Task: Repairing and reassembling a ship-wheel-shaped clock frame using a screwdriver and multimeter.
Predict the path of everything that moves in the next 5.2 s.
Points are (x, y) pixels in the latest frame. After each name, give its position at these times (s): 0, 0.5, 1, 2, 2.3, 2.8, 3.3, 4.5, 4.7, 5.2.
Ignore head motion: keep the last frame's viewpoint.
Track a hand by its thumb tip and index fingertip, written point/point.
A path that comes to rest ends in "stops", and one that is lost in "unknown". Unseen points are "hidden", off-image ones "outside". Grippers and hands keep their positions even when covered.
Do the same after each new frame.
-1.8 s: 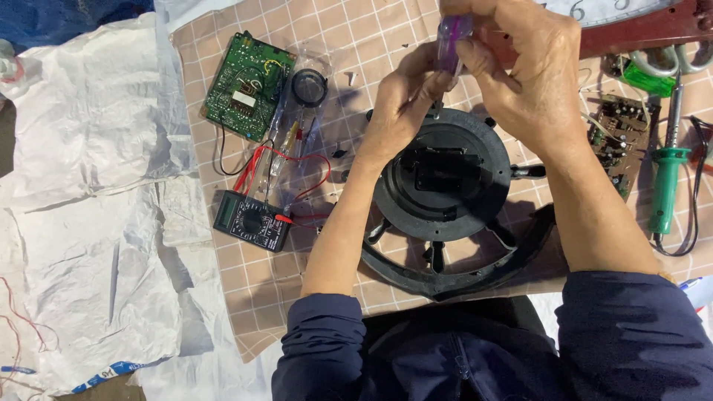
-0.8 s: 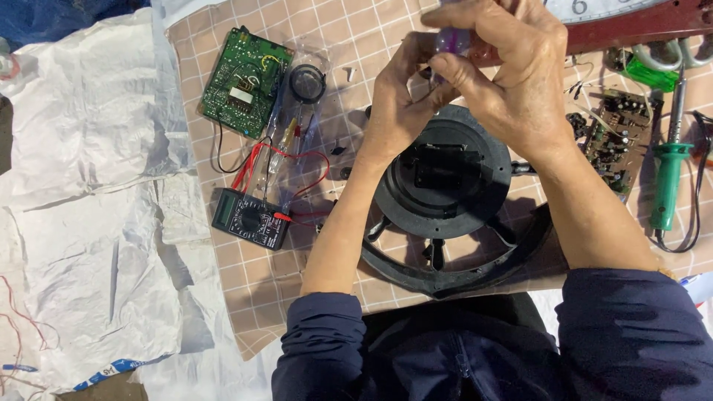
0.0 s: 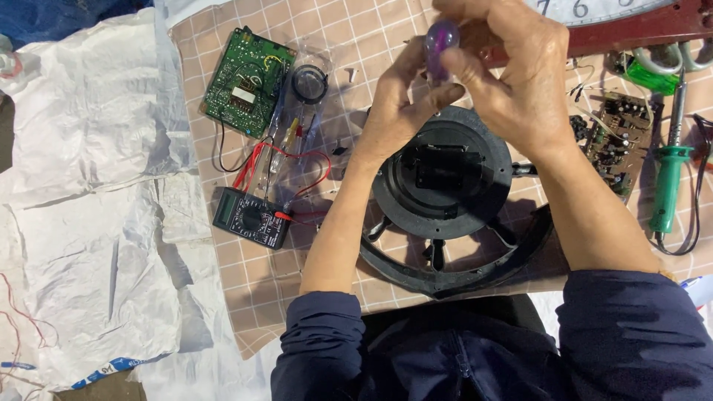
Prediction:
left hand: (460, 90)/(455, 49) (457, 83)/(451, 57) (455, 87)/(457, 59) (464, 85)/(447, 57) (459, 85)/(451, 56) (458, 87)/(453, 47) (455, 85)/(454, 50) (455, 87)/(450, 45) (448, 84)/(448, 51) (450, 83)/(437, 61)
right hand: (427, 54)/(440, 8) (447, 45)/(437, 20) (440, 46)/(438, 16) (424, 65)/(432, 28) (426, 62)/(437, 22) (440, 56)/(439, 18) (434, 53)/(448, 9) (418, 57)/(454, 13) (442, 50)/(446, 12) (435, 52)/(439, 22)

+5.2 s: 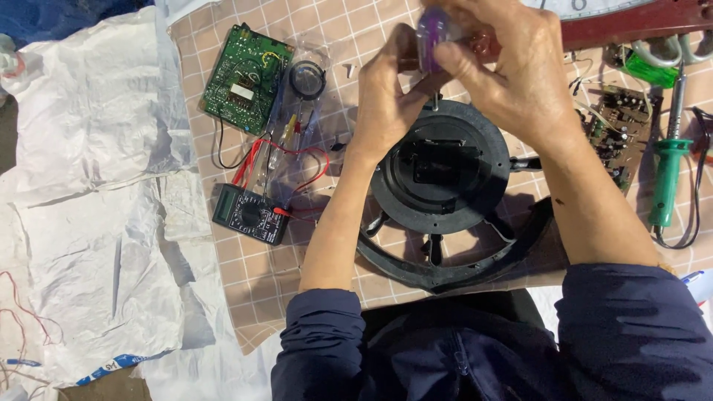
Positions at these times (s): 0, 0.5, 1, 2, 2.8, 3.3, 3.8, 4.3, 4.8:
screwdriver with clear purple handle: (432, 53) (433, 55) (388, 41) (482, 53) (514, 52) (533, 51) (532, 49) (539, 45) (533, 49)
left hand: (449, 75)/(435, 52) (439, 78)/(442, 41) (431, 44)/(412, 29) (430, 99)/(431, 88) (441, 93)/(437, 103) (444, 91)/(438, 103) (426, 91)/(432, 97) (422, 90)/(424, 103) (434, 88)/(429, 102)
right hand: (430, 42)/(434, 11) (434, 38)/(435, 12) (436, 52)/outside (478, 14)/outside unknown

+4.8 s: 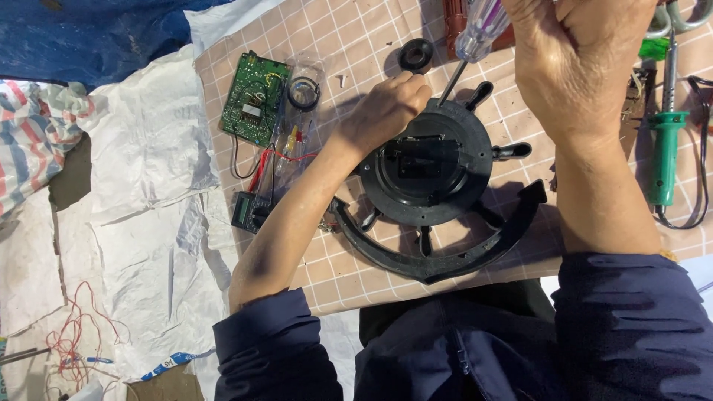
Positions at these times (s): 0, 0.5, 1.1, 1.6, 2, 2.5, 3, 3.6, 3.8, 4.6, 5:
screwdriver with clear purple handle: (474, 39) (477, 39) (479, 38) (480, 40) (481, 41) (486, 40) (486, 39) (476, 48) (466, 55) (350, 138) (349, 139)
left hand: (421, 88)/(418, 101) (412, 92)/(414, 105) (417, 97)/(419, 100) (413, 91)/(412, 107) (416, 92)/(419, 103) (416, 84)/(415, 97) (350, 95)/(355, 96) (277, 136)/(282, 139) (283, 133)/(283, 136) (359, 165)/(354, 130) (359, 159)/(355, 129)
right hand: outside/(545, 42) outside/(543, 40) outside/(547, 40) outside/(544, 36) outside/(544, 37) outside/(542, 30) outside/(549, 27) outside/(523, 21) (470, 3)/(497, 5) (334, 133)/(322, 103) (336, 134)/(325, 109)

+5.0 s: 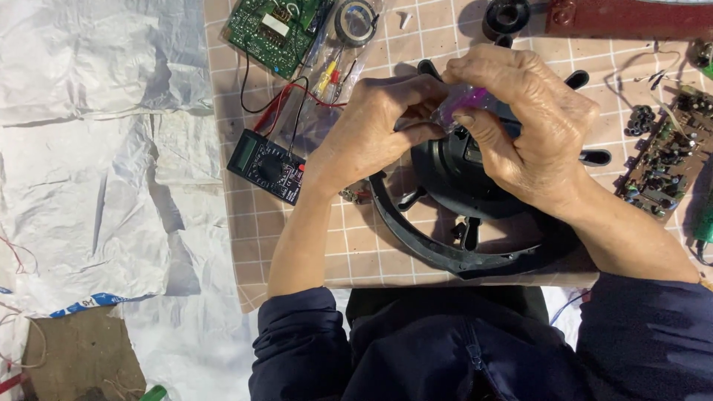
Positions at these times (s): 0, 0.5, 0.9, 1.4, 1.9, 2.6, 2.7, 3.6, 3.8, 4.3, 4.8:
screwdriver with clear purple handle: (452, 113) (451, 111) (450, 110) (450, 111) (435, 111) (416, 119) (418, 119) (430, 91) (421, 108) (427, 99) (461, 106)
left hand: (439, 137)/(450, 100) (436, 137)/(446, 100) (439, 136)/(448, 100) (437, 136)/(448, 102) (427, 140)/(431, 118) (438, 147)/(432, 112) (434, 146)/(430, 114) (453, 132)/(441, 96) (437, 131)/(434, 103) (445, 138)/(438, 112) (464, 145)/(458, 112)
right hand: (446, 103)/(458, 68) (446, 101)/(455, 65) (444, 102)/(457, 67) (443, 103)/(452, 67) (412, 117)/(411, 87) (413, 112)/(406, 97) (422, 119)/(401, 110) (404, 101)/(438, 65) (421, 108)/(402, 84) (430, 110)/(413, 63) (416, 116)/(442, 83)

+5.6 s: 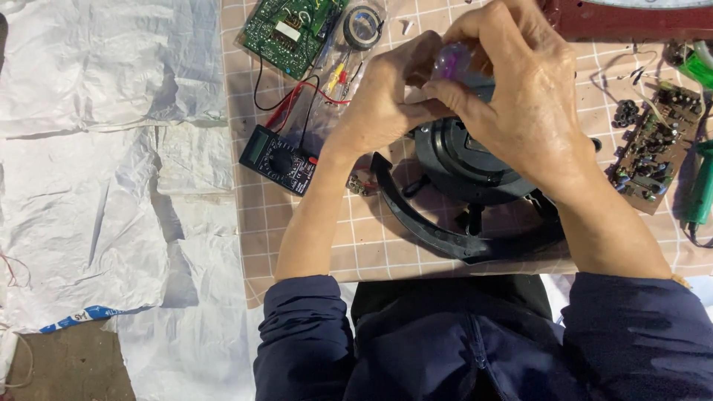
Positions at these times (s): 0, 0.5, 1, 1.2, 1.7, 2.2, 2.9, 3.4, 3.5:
screwdriver with clear purple handle: (446, 69) (453, 79) (443, 78) (446, 79) (449, 73) (446, 72) (452, 75) (488, 70) (490, 67)
left hand: (453, 112)/(455, 64) (451, 118)/(456, 74) (440, 114)/(451, 77) (452, 114)/(449, 81) (445, 120)/(446, 86) (444, 117)/(450, 70) (449, 114)/(448, 89) (414, 122)/(423, 103) (417, 125)/(429, 100)
right hand: (421, 87)/(445, 38) (445, 81)/(443, 41) (440, 90)/(441, 37) (415, 91)/(433, 41) (439, 84)/(436, 26) (438, 87)/(443, 14) (435, 89)/(445, 2) (469, 58)/(514, 6) (472, 56)/(520, 4)

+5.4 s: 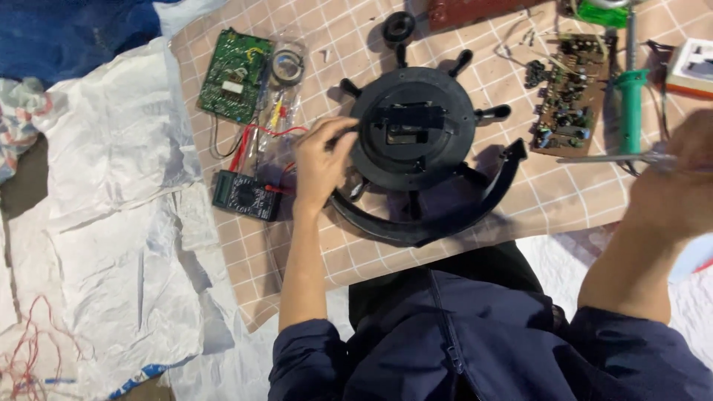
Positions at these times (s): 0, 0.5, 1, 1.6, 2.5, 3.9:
screwdriver with clear purple handle: (655, 162) (518, 143) (507, 95) (515, 81) (507, 95) (508, 100)
left hand: (355, 139)/(354, 123) (329, 139)/(324, 123) (329, 141)/(327, 129) (334, 138)/(333, 127) (308, 176)/(310, 168) (346, 172)/(343, 162)
right hand: outside/(709, 175) (490, 192)/(471, 144) (523, 127)/(496, 129) (532, 127)/(514, 113) (522, 141)/(501, 128) (559, 144)/(540, 140)

